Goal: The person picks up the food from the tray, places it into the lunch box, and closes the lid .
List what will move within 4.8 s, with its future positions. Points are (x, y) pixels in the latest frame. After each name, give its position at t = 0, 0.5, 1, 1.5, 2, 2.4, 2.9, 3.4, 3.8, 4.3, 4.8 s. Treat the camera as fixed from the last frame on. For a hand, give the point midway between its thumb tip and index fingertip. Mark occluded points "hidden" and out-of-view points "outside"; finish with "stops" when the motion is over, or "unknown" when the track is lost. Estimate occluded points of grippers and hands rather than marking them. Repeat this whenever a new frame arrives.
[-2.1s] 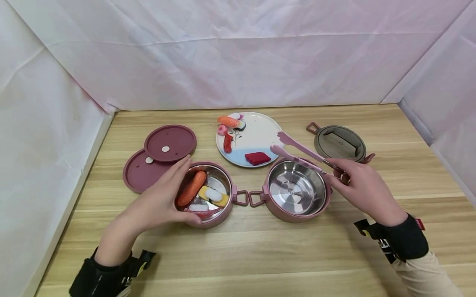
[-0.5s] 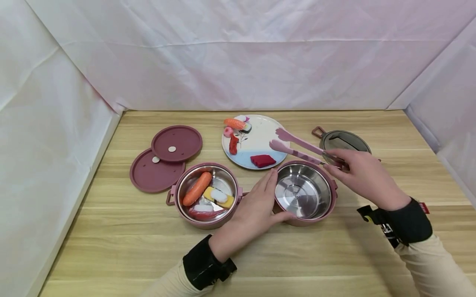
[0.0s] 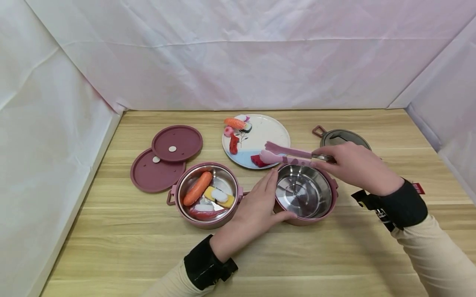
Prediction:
pink paw-tipped tongs: (303, 156) (296, 154) (294, 149) (298, 144) (324, 144) (346, 160) (354, 180) (346, 182) (342, 182) stops
dark red meat slice: (259, 161) (259, 161) (263, 154) (266, 146) (282, 142) (299, 153) (307, 173) (302, 178) (301, 179) stops
right hand: (314, 160) (308, 156) (303, 152) (312, 148) (342, 150) (368, 169) (371, 188) (360, 190) (357, 189) (352, 190) (352, 189)

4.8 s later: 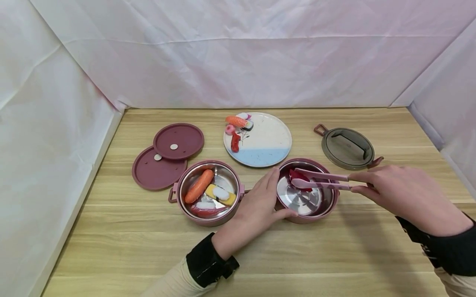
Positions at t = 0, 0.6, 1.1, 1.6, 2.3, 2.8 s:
pink paw-tipped tongs: (341, 181) (344, 179) (350, 172) (340, 152) (306, 126) (286, 116)
right hand: (354, 187) (358, 186) (367, 181) (358, 161) (320, 131) (299, 121)

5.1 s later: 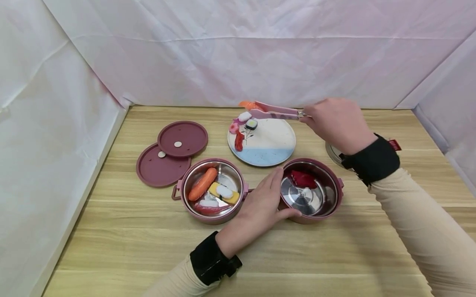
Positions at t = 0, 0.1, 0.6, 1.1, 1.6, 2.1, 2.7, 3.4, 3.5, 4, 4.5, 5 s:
pink paw-tipped tongs: hidden (293, 114) (310, 124) (340, 140) (365, 173) (358, 191) (346, 195) (345, 200) (345, 200) (347, 203) (350, 196) (348, 180)
orange salmon sushi: hidden (253, 106) (263, 110) (286, 123) (302, 156) (297, 178) (292, 188) (291, 193) (291, 193) (291, 197) (294, 201) (294, 201)

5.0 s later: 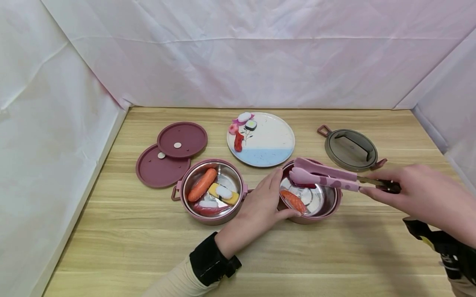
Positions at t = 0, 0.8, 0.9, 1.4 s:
pink paw-tipped tongs: (347, 181) (327, 128) (323, 125) (294, 118)
right hand: (365, 187) (348, 136) (343, 130) (312, 122)

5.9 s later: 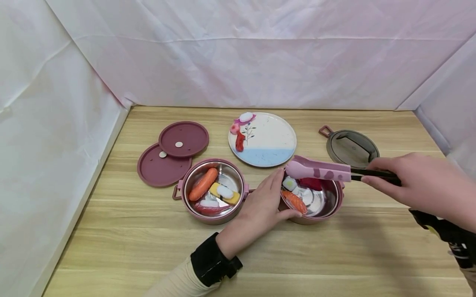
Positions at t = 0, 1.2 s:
pink paw-tipped tongs: (341, 172) (270, 134)
right hand: (368, 180) (289, 139)

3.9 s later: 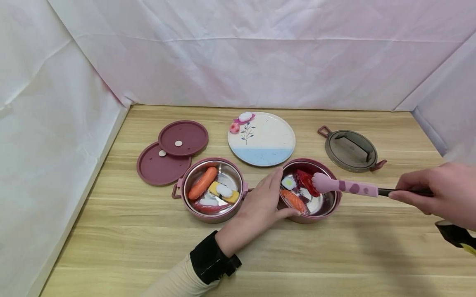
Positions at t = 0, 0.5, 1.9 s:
pink paw-tipped tongs: (369, 190) (363, 189) (289, 130)
red wavy bacon strip: (311, 186) (301, 192) (301, 192)
right hand: (398, 200) (393, 199) (311, 136)

